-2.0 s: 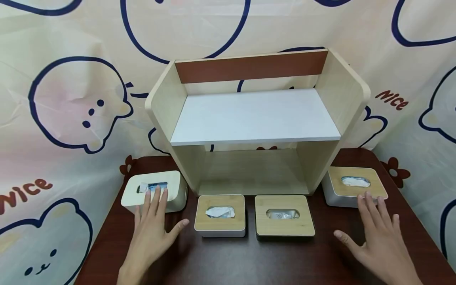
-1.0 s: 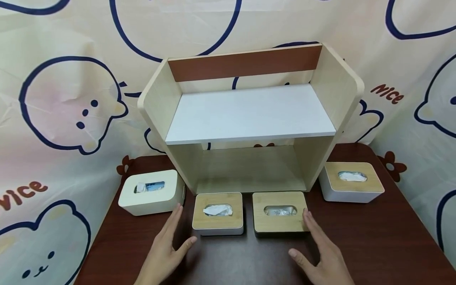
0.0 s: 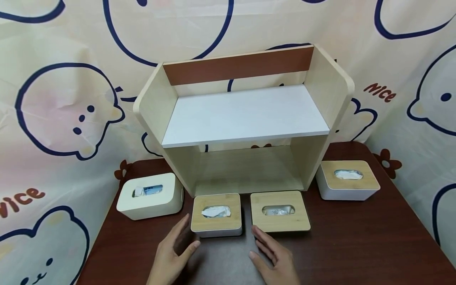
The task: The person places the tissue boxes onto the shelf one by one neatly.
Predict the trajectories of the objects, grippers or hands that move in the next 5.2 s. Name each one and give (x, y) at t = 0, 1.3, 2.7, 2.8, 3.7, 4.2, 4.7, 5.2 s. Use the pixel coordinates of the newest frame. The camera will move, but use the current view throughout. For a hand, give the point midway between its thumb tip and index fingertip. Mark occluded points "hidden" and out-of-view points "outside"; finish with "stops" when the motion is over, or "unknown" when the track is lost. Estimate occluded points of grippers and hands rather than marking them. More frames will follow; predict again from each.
small white tissue box with wooden lid: (217, 215) (216, 214) (210, 186) (211, 185) (215, 175) stops
left hand: (190, 226) (192, 223) (187, 193) (188, 190) (194, 181) (194, 179) (194, 179) (193, 183)
right hand: (246, 239) (232, 227) (228, 192) (228, 190) (231, 179) (229, 177) (229, 175) (228, 181)

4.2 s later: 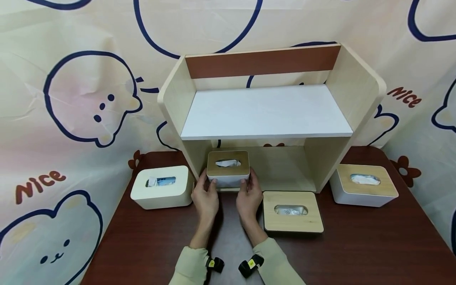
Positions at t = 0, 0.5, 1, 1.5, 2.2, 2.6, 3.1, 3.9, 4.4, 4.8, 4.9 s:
left hand: (207, 174) (207, 173) (206, 178) (216, 190) (236, 213) (245, 217) (252, 219) (262, 218) stops
right hand: (242, 173) (242, 172) (241, 178) (242, 197) (271, 228) (294, 234) (315, 236) (318, 223) (309, 219) stops

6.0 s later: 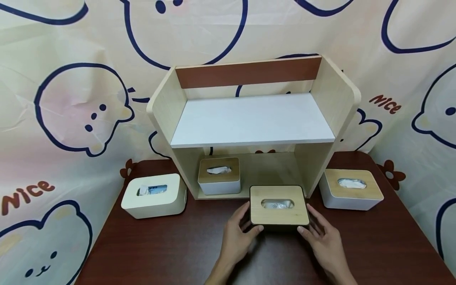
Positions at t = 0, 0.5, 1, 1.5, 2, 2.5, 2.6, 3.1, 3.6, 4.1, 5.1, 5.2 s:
dark tissue box with wooden lid: (279, 207) (275, 191) (275, 184) (274, 178) stops
left hand: (251, 212) (249, 196) (251, 187) (249, 182) (250, 181) (250, 182) (250, 182) (249, 183) (249, 181) (248, 189) (214, 209) (209, 210)
right hand: (297, 214) (293, 198) (293, 190) (291, 182) (290, 181) (290, 182) (290, 182) (291, 183) (292, 184) (293, 188) (257, 211) (252, 212)

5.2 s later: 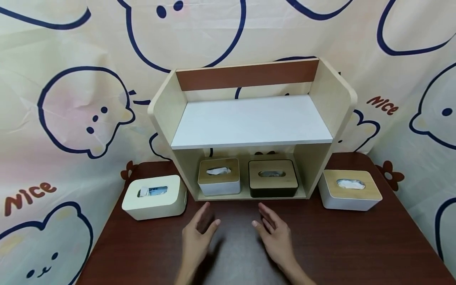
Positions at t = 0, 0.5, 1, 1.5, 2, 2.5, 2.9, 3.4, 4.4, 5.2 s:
cream plastic tissue box: (155, 197) (155, 197) (155, 197) (155, 197) (155, 197) (154, 197) (154, 197) (154, 198) (155, 210) (177, 214)
left hand: (209, 210) (182, 214) (147, 217) (124, 217) (120, 211) (123, 207) (127, 207) (130, 208) (125, 223) (144, 228)
right hand: (252, 212) (226, 212) (206, 212) (191, 211) (178, 208) (174, 203) (173, 200) (173, 199) (177, 208) (202, 213)

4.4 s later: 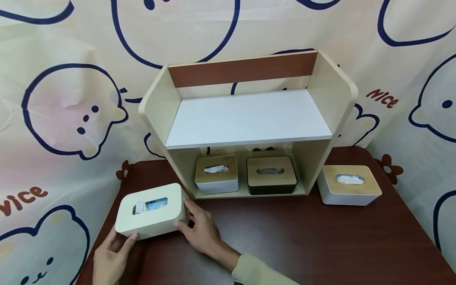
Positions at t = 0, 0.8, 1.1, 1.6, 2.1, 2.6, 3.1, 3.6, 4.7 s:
cream plastic tissue box: (152, 211) (174, 215) (183, 211) (200, 205) (210, 198) (215, 190) (213, 177) (210, 160) (207, 114)
left hand: (122, 224) (141, 230) (151, 225) (167, 215) (174, 209) (175, 203) (171, 190) (165, 172) (170, 119)
right hand: (175, 208) (199, 213) (209, 210) (228, 206) (241, 203) (250, 198) (252, 187) (252, 167) (240, 112)

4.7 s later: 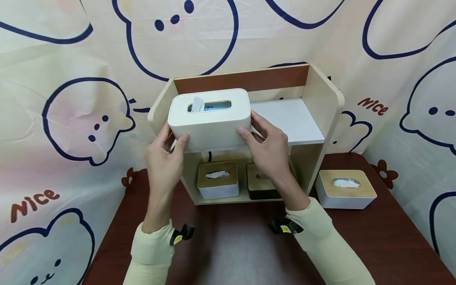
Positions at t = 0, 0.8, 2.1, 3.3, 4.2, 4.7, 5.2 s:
left hand: (176, 124) (178, 119) (179, 135) (231, 188) (274, 201) (299, 202) (315, 199)
right hand: (239, 118) (235, 112) (248, 123) (283, 184) (311, 201) (339, 207) (364, 207)

